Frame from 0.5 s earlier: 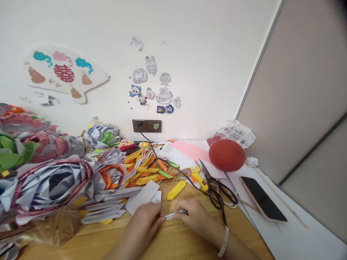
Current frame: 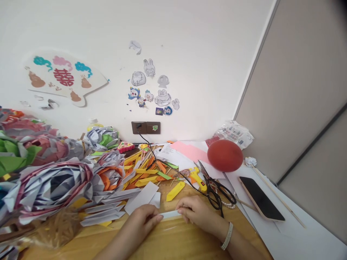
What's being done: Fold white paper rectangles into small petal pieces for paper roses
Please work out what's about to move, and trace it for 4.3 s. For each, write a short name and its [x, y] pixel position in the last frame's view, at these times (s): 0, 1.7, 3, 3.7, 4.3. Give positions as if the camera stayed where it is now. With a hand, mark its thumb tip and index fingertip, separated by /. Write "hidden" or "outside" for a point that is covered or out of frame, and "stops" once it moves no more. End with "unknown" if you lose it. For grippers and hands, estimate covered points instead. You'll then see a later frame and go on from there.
small white paper rectangle: [142, 198] [142, 198] [170, 217] stops
right hand: [179, 212]/[176, 216] [180, 197]/[178, 204] [173, 217]/[175, 222] [177, 217]/[174, 223] [176, 214]/[177, 221]

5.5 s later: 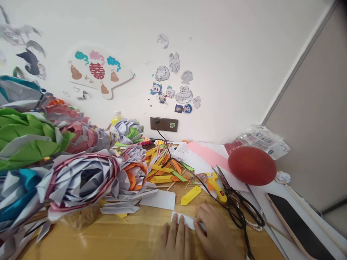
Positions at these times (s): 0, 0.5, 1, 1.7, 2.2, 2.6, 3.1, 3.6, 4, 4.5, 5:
small white paper rectangle: [188, 222] [188, 220] [189, 221] [185, 222] [179, 223] [186, 225] stops
left hand: [194, 249]/[188, 226] [195, 251]/[188, 226] [194, 255]/[186, 226] [191, 247]/[184, 223] [190, 235]/[192, 234] [186, 231]/[189, 238] [187, 245]/[188, 248] unknown
right hand: [200, 219]/[198, 227] [199, 219]/[198, 226] [201, 225]/[200, 220] [198, 233]/[197, 222] [191, 234]/[192, 229] [197, 237]/[192, 242] outside/[191, 243] outside/[190, 244] [193, 246]/[194, 246] [190, 243]/[192, 242] [189, 241]/[192, 240]

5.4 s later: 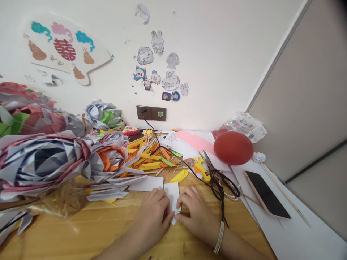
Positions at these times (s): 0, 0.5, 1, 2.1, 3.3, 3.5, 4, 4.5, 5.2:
small white paper rectangle: [173, 201] [173, 202] [173, 202] [174, 204] [179, 213] [179, 210] [176, 196] [175, 197] [176, 199]
left hand: [171, 212]/[170, 215] [170, 212]/[169, 216] [171, 212]/[169, 216] [161, 194]/[170, 187] [168, 214]/[186, 223] [171, 217]/[181, 226] [169, 203]/[172, 207] [168, 211]/[170, 217] [175, 212]/[174, 214]
right hand: [178, 215]/[179, 210] [178, 229]/[180, 231] [184, 239]/[179, 234] [184, 232]/[187, 235] [190, 218]/[184, 219] [193, 222]/[184, 222] [179, 221]/[178, 209] [178, 210]/[178, 213] [177, 212]/[181, 212]

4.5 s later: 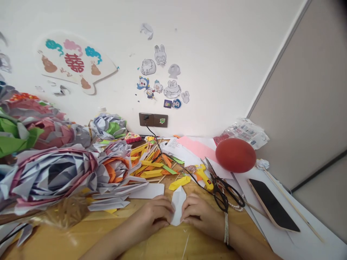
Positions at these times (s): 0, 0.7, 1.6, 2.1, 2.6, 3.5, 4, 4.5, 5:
small white paper rectangle: [178, 206] [178, 209] [178, 205] [179, 205] [179, 204] [179, 205] [179, 208] [180, 203] [180, 197]
left hand: [171, 222]/[173, 228] [178, 223]/[177, 225] [177, 214]/[174, 219] [175, 213]/[174, 217] [175, 214]/[174, 217] [175, 213]/[170, 214] [165, 204]/[175, 195] [166, 206]/[173, 198] [168, 202]/[172, 202]
right hand: [181, 220]/[181, 224] [180, 222]/[184, 223] [182, 216]/[183, 218] [183, 216]/[182, 218] [183, 227]/[183, 231] [183, 232]/[181, 231] [188, 229]/[189, 232] [188, 213]/[193, 214] [191, 199]/[194, 207]

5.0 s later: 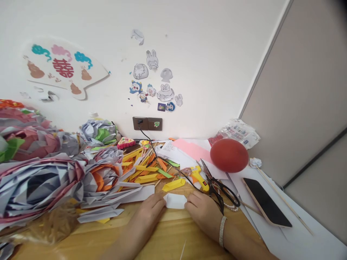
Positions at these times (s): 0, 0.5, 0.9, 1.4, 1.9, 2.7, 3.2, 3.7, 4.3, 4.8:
small white paper rectangle: [176, 201] [175, 210] [175, 208] [175, 208] [175, 207] [176, 207] [175, 206] [184, 214] [177, 209] [176, 209]
left hand: [164, 208]/[168, 207] [163, 216]/[164, 224] [165, 212]/[164, 220] [163, 209]/[163, 214] [162, 210]/[161, 209] [170, 230]/[169, 215] [166, 224]/[167, 214] [174, 234]/[185, 224] [165, 214]/[168, 218] [166, 213]/[167, 222]
right hand: [187, 203]/[190, 211] [187, 210]/[192, 217] [186, 213]/[188, 216] [186, 208]/[187, 211] [185, 213]/[178, 213] [192, 213]/[183, 213] [193, 210]/[183, 210] [187, 209]/[181, 202] [188, 210]/[187, 213] [187, 208]/[187, 212]

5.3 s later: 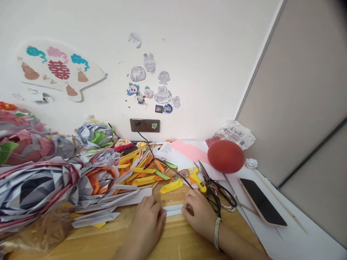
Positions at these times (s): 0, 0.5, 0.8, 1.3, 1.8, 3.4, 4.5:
small white paper rectangle: [173, 210] [173, 210] [174, 210] [173, 210] [173, 211] [178, 208] [175, 220]
left hand: [163, 210]/[163, 217] [161, 212]/[161, 217] [161, 211]/[159, 217] [165, 212]/[167, 215] [165, 210]/[160, 217] [175, 235]/[179, 211] [173, 219]/[170, 233]
right hand: [187, 208]/[186, 211] [174, 216]/[171, 213] [191, 211]/[183, 213] [180, 211]/[177, 212] [182, 208]/[184, 211] [190, 211]/[184, 207] [176, 221]/[177, 229]

